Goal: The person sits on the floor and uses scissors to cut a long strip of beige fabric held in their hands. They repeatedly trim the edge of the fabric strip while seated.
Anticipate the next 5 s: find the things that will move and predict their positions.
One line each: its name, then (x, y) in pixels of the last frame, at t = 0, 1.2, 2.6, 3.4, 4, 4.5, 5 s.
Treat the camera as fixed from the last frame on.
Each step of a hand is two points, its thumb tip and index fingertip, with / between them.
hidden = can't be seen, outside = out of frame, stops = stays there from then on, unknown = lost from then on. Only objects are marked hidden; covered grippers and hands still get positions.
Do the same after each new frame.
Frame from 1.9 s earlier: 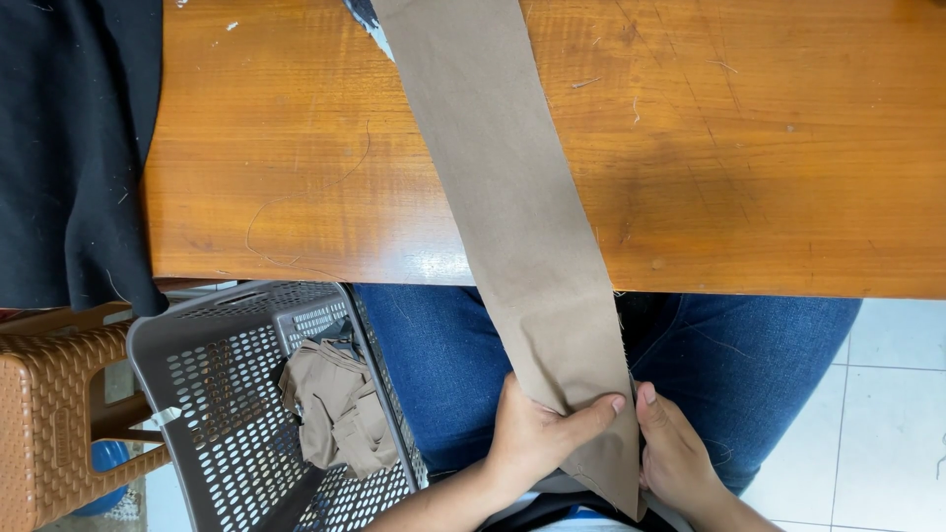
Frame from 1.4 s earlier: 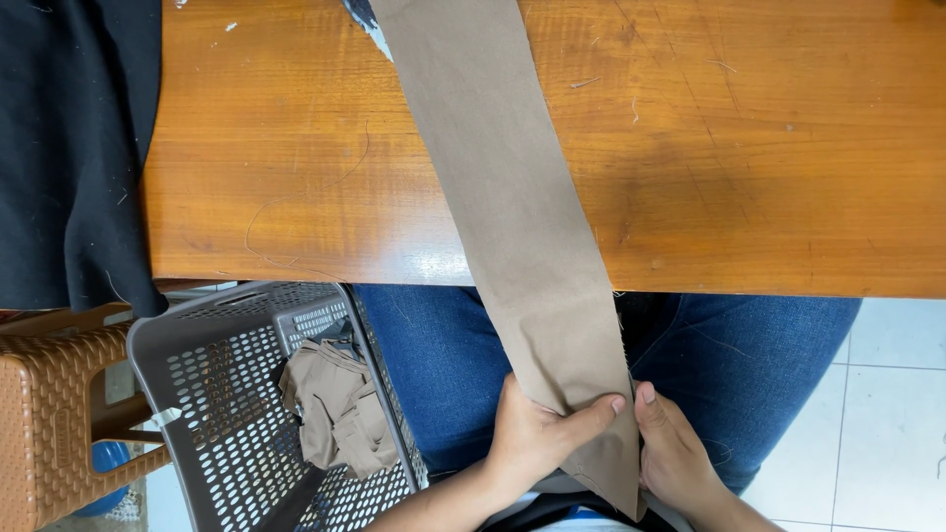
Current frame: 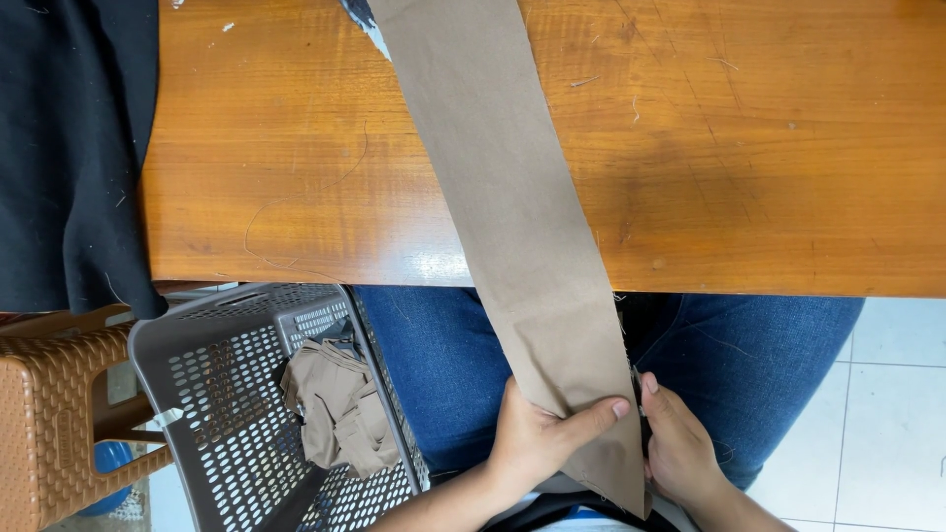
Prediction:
small black scissors: (640, 387) (636, 384) (634, 383) (634, 377) (632, 374) stops
left hand: (623, 400)/(608, 364) (620, 402)/(606, 365) (610, 383)/(607, 365) (611, 388)/(602, 359) stops
right hand: (646, 376)/(609, 425) (644, 373)/(580, 383) (645, 373)/(608, 421) (646, 367)/(581, 373) (643, 365)/(577, 378) (641, 363)/(577, 371) (645, 357)/(577, 368)

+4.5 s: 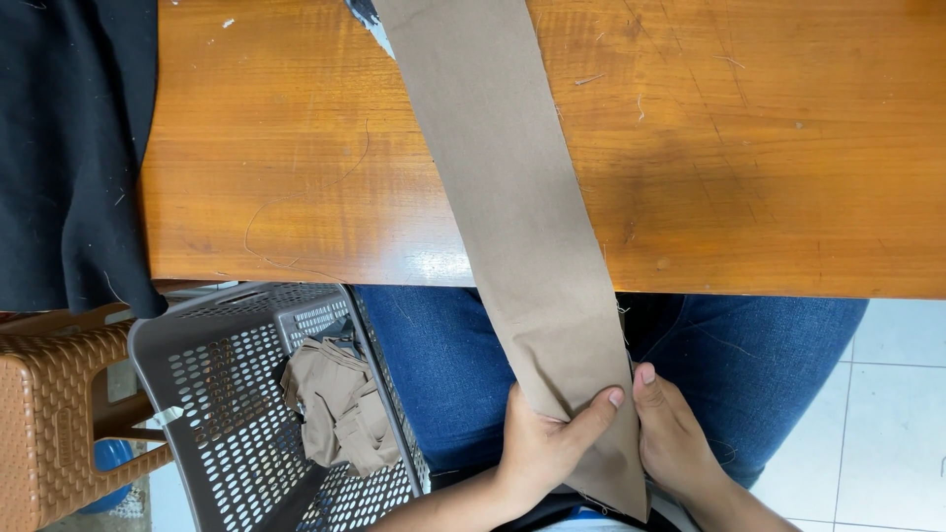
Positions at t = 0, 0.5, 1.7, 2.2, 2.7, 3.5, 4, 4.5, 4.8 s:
small black scissors: (633, 372) (637, 369) (633, 363) (631, 358) (626, 353) (625, 348) (623, 337) stops
left hand: (615, 392)/(601, 358) (617, 396)/(607, 363) (616, 398)/(606, 358) (613, 397)/(597, 347) (611, 401)/(596, 354) (611, 398)/(599, 351) (622, 410)/(603, 353) (619, 410)/(602, 353) (613, 407)/(604, 359)
right hand: (644, 364)/(579, 372) (648, 358)/(579, 369) (645, 354)/(577, 360) (643, 347)/(577, 359) (638, 341)/(572, 356) (638, 336)/(571, 347) (636, 324)/(574, 343) (639, 322)/(571, 341) (636, 323)/(567, 335)

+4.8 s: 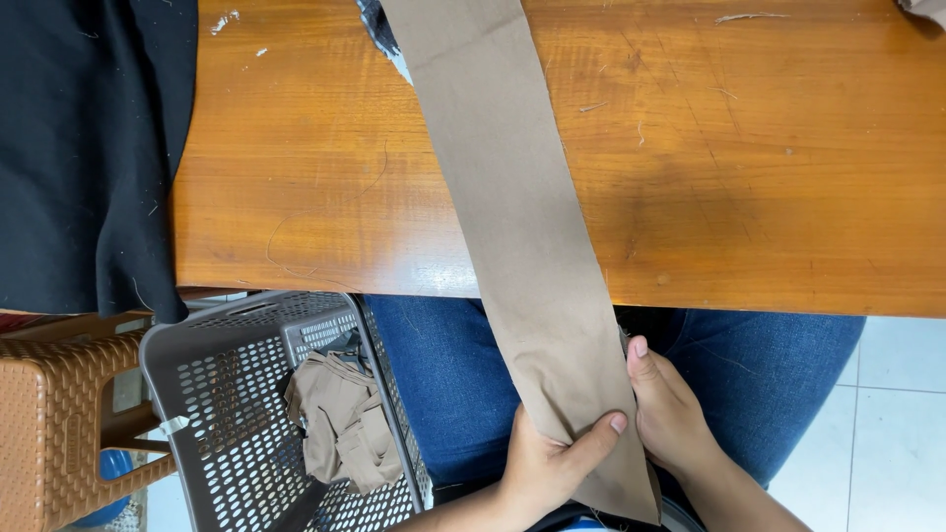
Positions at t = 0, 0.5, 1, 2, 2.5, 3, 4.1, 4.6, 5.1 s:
left hand: (616, 416)/(608, 369) (614, 418)/(611, 376) (610, 416)/(603, 370) (603, 416)/(594, 365) (606, 424)/(603, 381) (604, 430)/(601, 397) (599, 435)/(598, 395) stops

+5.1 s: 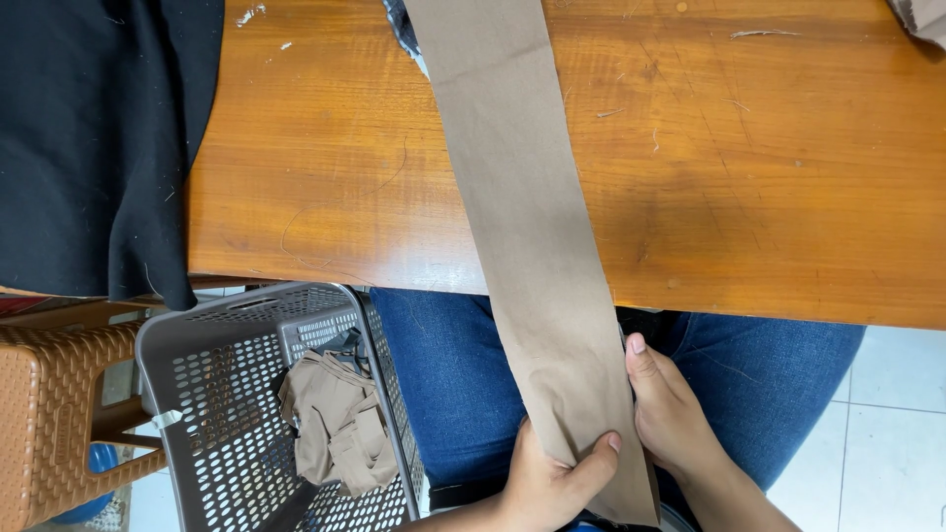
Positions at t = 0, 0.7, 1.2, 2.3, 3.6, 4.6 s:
long beige fabric strip: (538, 257) (544, 265) (543, 266) (536, 311) (537, 315) (542, 321)
small black scissors: (624, 346) (627, 343) (662, 387) (654, 486) (643, 472) (708, 451)
left hand: (612, 435)/(612, 397) (615, 439)/(614, 401) (587, 417)/(598, 376) (604, 463)/(602, 450) (614, 464)/(613, 452) (630, 495)/(621, 483)
right hand: (636, 332)/(572, 340) (641, 334)/(582, 351) (621, 391)/(620, 400) (615, 495)/(632, 501) (654, 449)/(622, 482) (665, 446)/(653, 447)

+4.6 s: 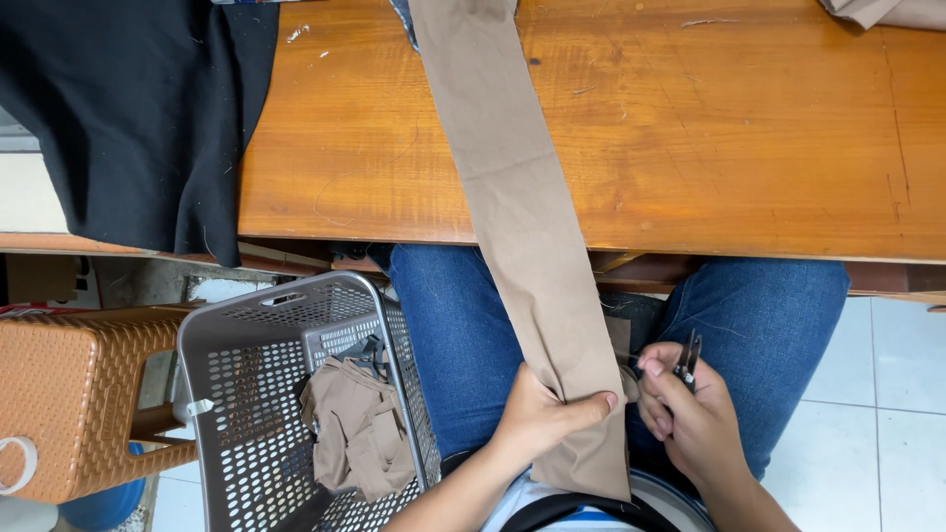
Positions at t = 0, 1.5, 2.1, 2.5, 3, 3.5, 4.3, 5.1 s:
small black scissors: (687, 364) (631, 398) (628, 394) (628, 392) (628, 389) (627, 387) (632, 388) (629, 379)
right hand: (648, 363)/(638, 366) (642, 388)/(625, 447) (636, 385)/(620, 452) (635, 384)/(615, 443) (635, 382)/(611, 438) (632, 381)/(610, 439) (635, 376)/(616, 423) (633, 363)/(616, 417)

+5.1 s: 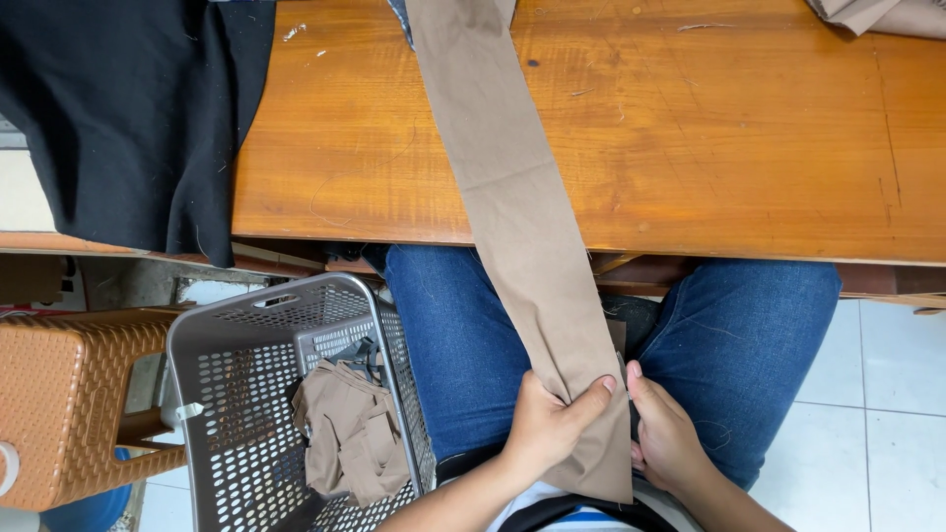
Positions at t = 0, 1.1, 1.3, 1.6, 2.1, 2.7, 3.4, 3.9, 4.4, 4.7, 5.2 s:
small black scissors: (627, 380) (625, 376) (625, 376) (628, 383) (624, 378) (625, 377) (618, 367) (642, 385) (639, 384) (646, 367) (663, 340)
left hand: (609, 382)/(612, 374) (606, 382)/(610, 372) (607, 384)/(609, 377) (606, 382)/(610, 374) (605, 382)/(608, 378) (606, 385)/(610, 373) (604, 388)/(607, 373) (585, 369)/(564, 414) (591, 358)/(583, 342) (598, 368)/(594, 358) (593, 365)/(586, 346)
right hand: (632, 364)/(614, 417) (630, 362)/(608, 409) (631, 363)/(602, 405) (630, 364)/(613, 411) (630, 363)/(605, 408) (629, 360)/(613, 410) (625, 352)/(603, 402) (607, 387)/(600, 379) (620, 394)/(606, 399) (608, 369)/(604, 366) (627, 345)/(616, 351)

